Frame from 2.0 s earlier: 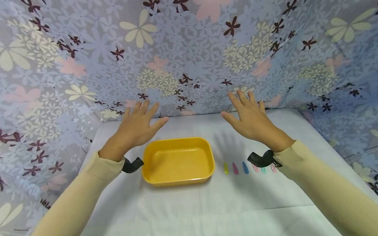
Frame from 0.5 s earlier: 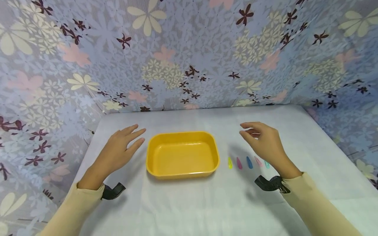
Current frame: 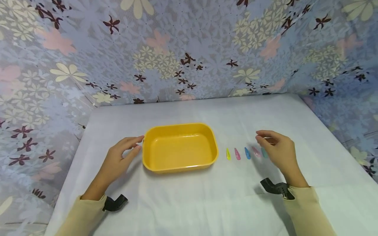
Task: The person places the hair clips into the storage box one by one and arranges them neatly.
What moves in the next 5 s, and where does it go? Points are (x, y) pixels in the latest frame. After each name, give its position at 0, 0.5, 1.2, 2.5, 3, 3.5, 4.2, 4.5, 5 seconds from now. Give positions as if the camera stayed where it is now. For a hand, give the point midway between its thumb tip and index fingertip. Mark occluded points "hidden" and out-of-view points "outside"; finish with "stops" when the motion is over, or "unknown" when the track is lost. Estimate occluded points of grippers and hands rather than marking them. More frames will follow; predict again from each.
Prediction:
lilac-pink hair clip: (275, 154) (275, 154) (275, 154) (273, 153) (272, 150) (263, 150) (256, 146) (251, 142) (233, 138)
left hand: (147, 141) (150, 149) stops
right hand: (259, 135) (279, 146) (275, 149) (275, 149) (273, 146) (264, 146) (258, 141) (253, 138) (235, 134)

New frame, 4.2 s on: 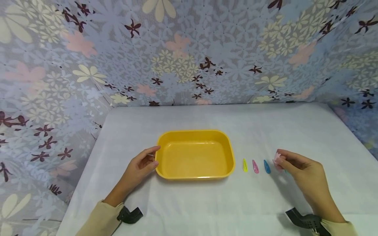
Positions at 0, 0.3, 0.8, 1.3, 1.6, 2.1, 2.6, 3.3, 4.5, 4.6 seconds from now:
lilac-pink hair clip: (276, 158) (272, 154) (252, 149) (234, 149) (227, 150) (213, 154) (200, 158) (180, 156) (167, 158) (166, 159)
right hand: (280, 154) (275, 151) (255, 145) (238, 145) (231, 148) (218, 152) (204, 156) (184, 153) (170, 157) (170, 158)

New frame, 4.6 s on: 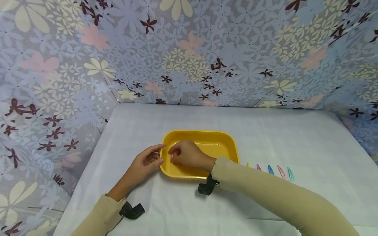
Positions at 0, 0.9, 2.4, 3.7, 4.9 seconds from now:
right hand: (175, 157) (184, 148) (305, 167) (296, 173) (295, 171)

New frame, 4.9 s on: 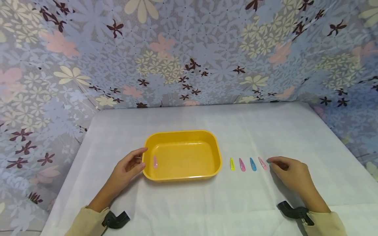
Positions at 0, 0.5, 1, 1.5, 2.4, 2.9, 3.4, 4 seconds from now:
teal hair clip: (270, 163) (273, 163) (277, 160) (275, 155) (244, 143) (223, 145) (204, 146) (187, 148)
right hand: (273, 162) (275, 160) (279, 158) (276, 152) (246, 142) (226, 145) (207, 146) (191, 147)

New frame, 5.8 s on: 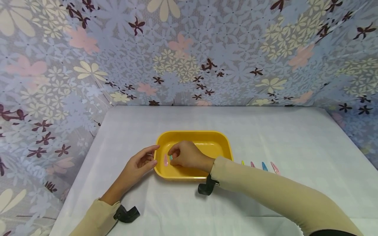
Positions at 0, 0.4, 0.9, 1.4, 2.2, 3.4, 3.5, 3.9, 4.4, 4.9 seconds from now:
right hand: (175, 159) (175, 160) (179, 152) (227, 142) (282, 160) (276, 165) (276, 165) (276, 164) stops

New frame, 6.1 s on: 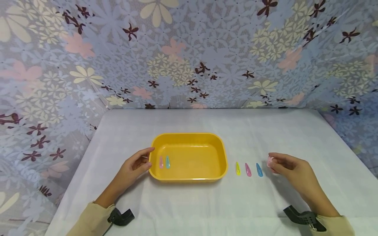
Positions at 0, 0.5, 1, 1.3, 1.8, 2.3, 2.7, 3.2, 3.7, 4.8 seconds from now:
light pink hair clip: (270, 161) (248, 153) (236, 147) (230, 146) (218, 149) (205, 150) (199, 152) (186, 158) (177, 160) (174, 162)
right hand: (272, 157) (250, 150) (239, 145) (232, 144) (221, 146) (209, 147) (203, 150) (190, 155) (181, 158) (178, 161)

